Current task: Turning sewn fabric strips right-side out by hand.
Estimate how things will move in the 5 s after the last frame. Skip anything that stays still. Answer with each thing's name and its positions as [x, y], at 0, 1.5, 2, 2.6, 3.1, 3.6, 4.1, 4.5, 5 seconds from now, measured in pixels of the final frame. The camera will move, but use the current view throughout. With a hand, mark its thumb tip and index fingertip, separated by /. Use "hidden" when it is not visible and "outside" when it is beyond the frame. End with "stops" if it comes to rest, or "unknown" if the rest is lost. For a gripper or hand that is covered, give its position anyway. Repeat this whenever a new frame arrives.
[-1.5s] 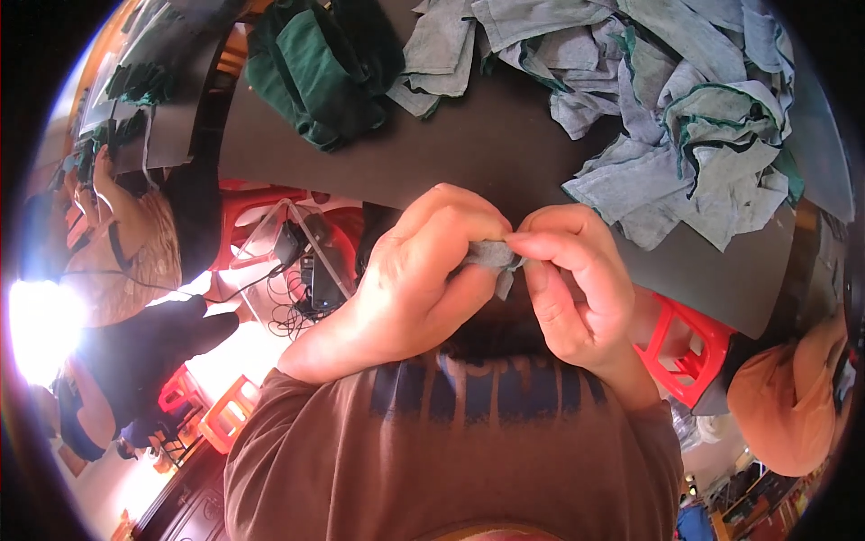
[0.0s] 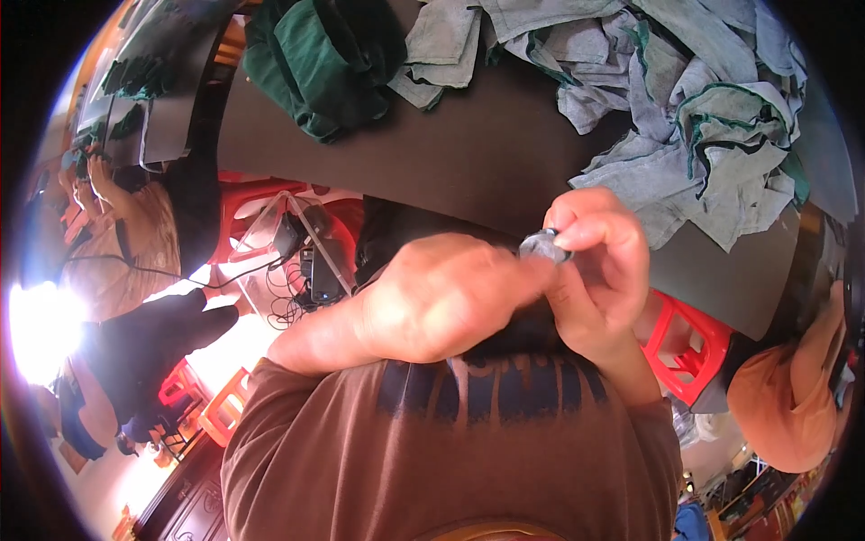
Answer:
green velvet strip with grey backing: [542, 248] [553, 278] [539, 285] [530, 295] [511, 293] [537, 290] [533, 300] [536, 293] [533, 285]
left hand: [502, 286]/[526, 269] [518, 294]/[519, 265] [507, 281]/[511, 273] [490, 280]/[536, 249] [488, 246]/[502, 236] [506, 253]/[518, 245] [506, 286]/[507, 269] [498, 266]/[531, 234] [495, 246]/[503, 234]
right hand: [541, 258]/[564, 237] [527, 285]/[554, 280] [520, 278]/[523, 244] [520, 294]/[544, 284] [533, 303]/[537, 257] [542, 274]/[573, 254] [532, 272]/[562, 254] [532, 260]/[548, 247] [535, 262]/[534, 242]

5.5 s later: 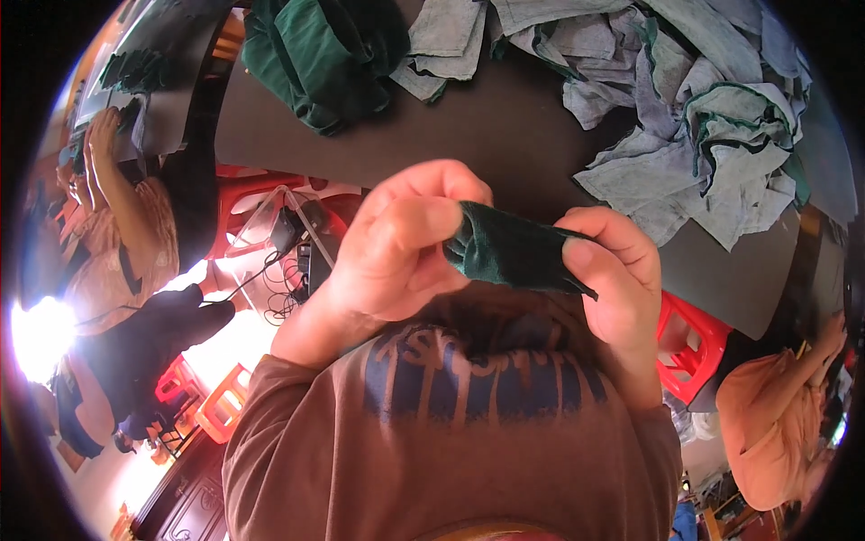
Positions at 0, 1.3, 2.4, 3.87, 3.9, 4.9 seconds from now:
green velvet strip with grey backing: [516, 250] [536, 228] [541, 244] [553, 262] [552, 261] [539, 265]
left hand: [457, 209]/[467, 221] [514, 256]/[505, 205] [497, 254]/[509, 236] [518, 271]/[513, 246] [522, 268]/[516, 243] [487, 212]/[490, 217]
right hand: [573, 245]/[553, 229] [554, 244]/[562, 239] [557, 271]/[589, 231] [572, 247]/[561, 258] [567, 246]/[560, 255] [530, 276]/[541, 272]

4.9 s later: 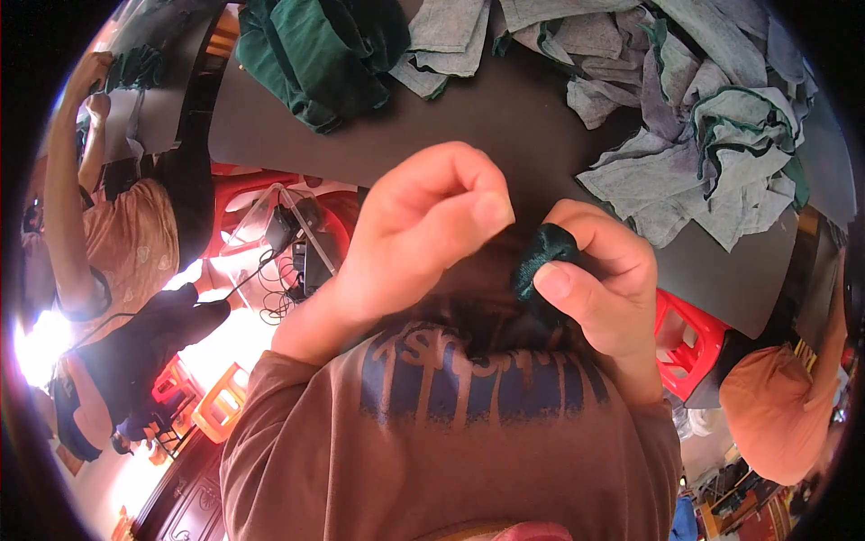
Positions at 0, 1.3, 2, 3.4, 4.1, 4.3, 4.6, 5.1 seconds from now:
green velvet strip with grey backing: [545, 268] [534, 275] [536, 253] hidden hidden hidden hidden hidden
left hand: [493, 214]/[495, 219] [502, 248]/[516, 230] [497, 217]/[498, 225] [395, 84]/[371, 15] [393, 66]/[385, 21] [392, 73]/[381, 25] [391, 75]/[380, 24] [392, 91]/[378, 40]
right hand: [535, 279]/[546, 275] [537, 244]/[537, 253] [550, 240]/[540, 249] [688, 251]/[691, 239] [718, 252]/[721, 251] [693, 285]/[700, 277] [619, 298]/[641, 276] [597, 331]/[604, 317]

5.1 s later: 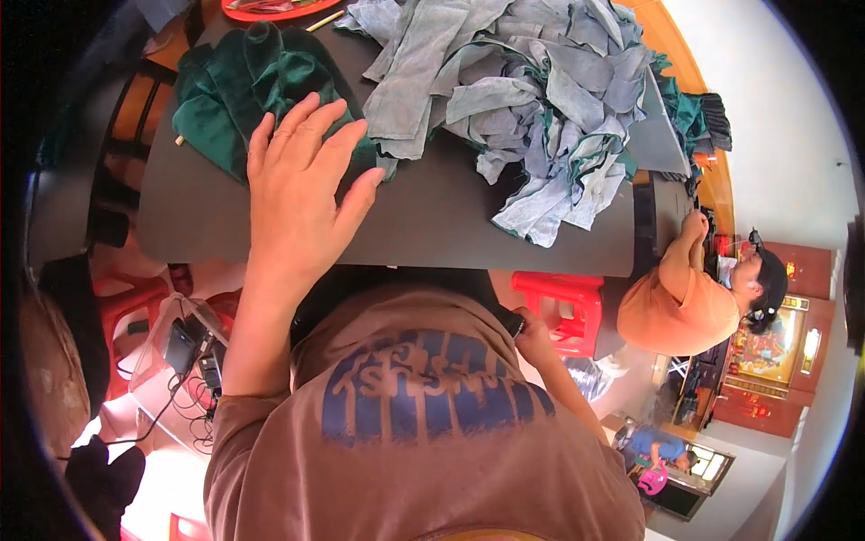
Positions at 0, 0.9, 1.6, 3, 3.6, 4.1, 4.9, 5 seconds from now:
green velvet strip with grey backing: hidden hidden hidden [546, 271] [555, 286] [547, 287] stops
left hand: [365, 175]/[358, 128] [353, 181]/[357, 137] [474, 268]/[503, 241] [558, 274]/[551, 272] [546, 303]/[544, 283] [542, 283]/[535, 283] [533, 286]/[532, 278] [532, 287]/[539, 275]
right hand: [507, 331]/[507, 319] [507, 361]/[511, 344] [601, 234]/[604, 226] [549, 302]/[548, 298] [562, 292]/[560, 292] [547, 298]/[554, 300] stops

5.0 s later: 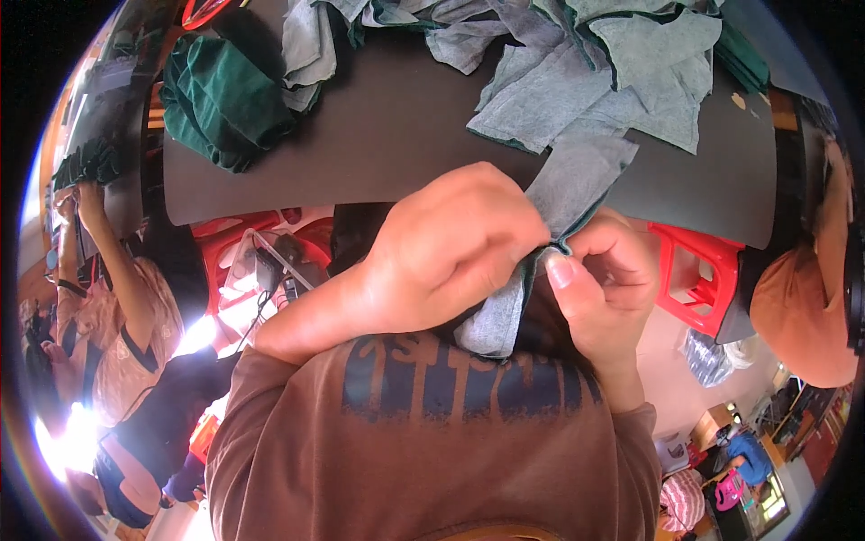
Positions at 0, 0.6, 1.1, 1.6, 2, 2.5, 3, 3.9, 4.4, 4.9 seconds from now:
green velvet strip with grey backing: [547, 241] [545, 240] [545, 236] [544, 235] [579, 208] [573, 206] [585, 221] [565, 262] [536, 259] [525, 226]
left hand: [520, 241]/[529, 222] [510, 251]/[528, 240] [519, 258]/[528, 223] [497, 244]/[537, 234] [455, 328]/[561, 219] [504, 347]/[567, 240] [477, 341]/[572, 257] [467, 286]/[470, 355] [467, 240]/[445, 293] [492, 234]/[510, 239]
right hand: [543, 264]/[564, 267] [546, 253]/[566, 246] [550, 257]/[561, 251] [542, 250]/[564, 247] [536, 256]/[559, 248] [555, 276]/[573, 253] [613, 219]/[514, 181] [543, 284]/[485, 214] [499, 276]/[484, 193] [529, 251]/[510, 181]

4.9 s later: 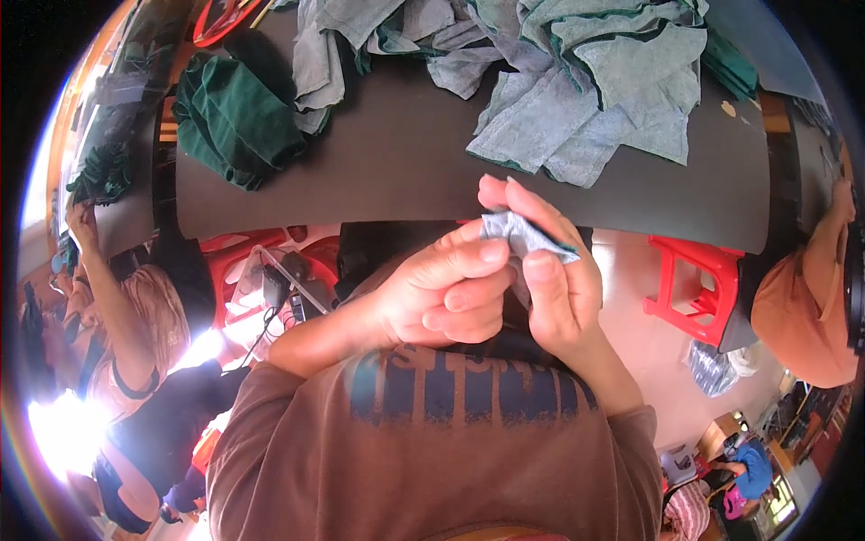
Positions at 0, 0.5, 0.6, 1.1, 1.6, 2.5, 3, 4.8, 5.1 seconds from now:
green velvet strip with grey backing: [522, 239] [527, 264] [530, 265] [509, 292] [502, 295] [510, 279] [515, 290] [533, 298] [533, 290]
left hand: [492, 248]/[508, 252] [498, 301]/[535, 293] [500, 320]/[541, 301] [497, 316]/[515, 305] [490, 328]/[501, 306] [501, 267]/[506, 250] [505, 295]/[510, 271] [480, 259]/[496, 246] [480, 251]/[494, 236]
right hand: [525, 262]/[507, 198] [526, 284]/[494, 233] [530, 284]/[494, 241] [510, 322]/[491, 224] [517, 299]/[507, 263] [509, 308]/[531, 292] [526, 294]/[546, 280] [542, 318]/[560, 287] [547, 311]/[571, 285]

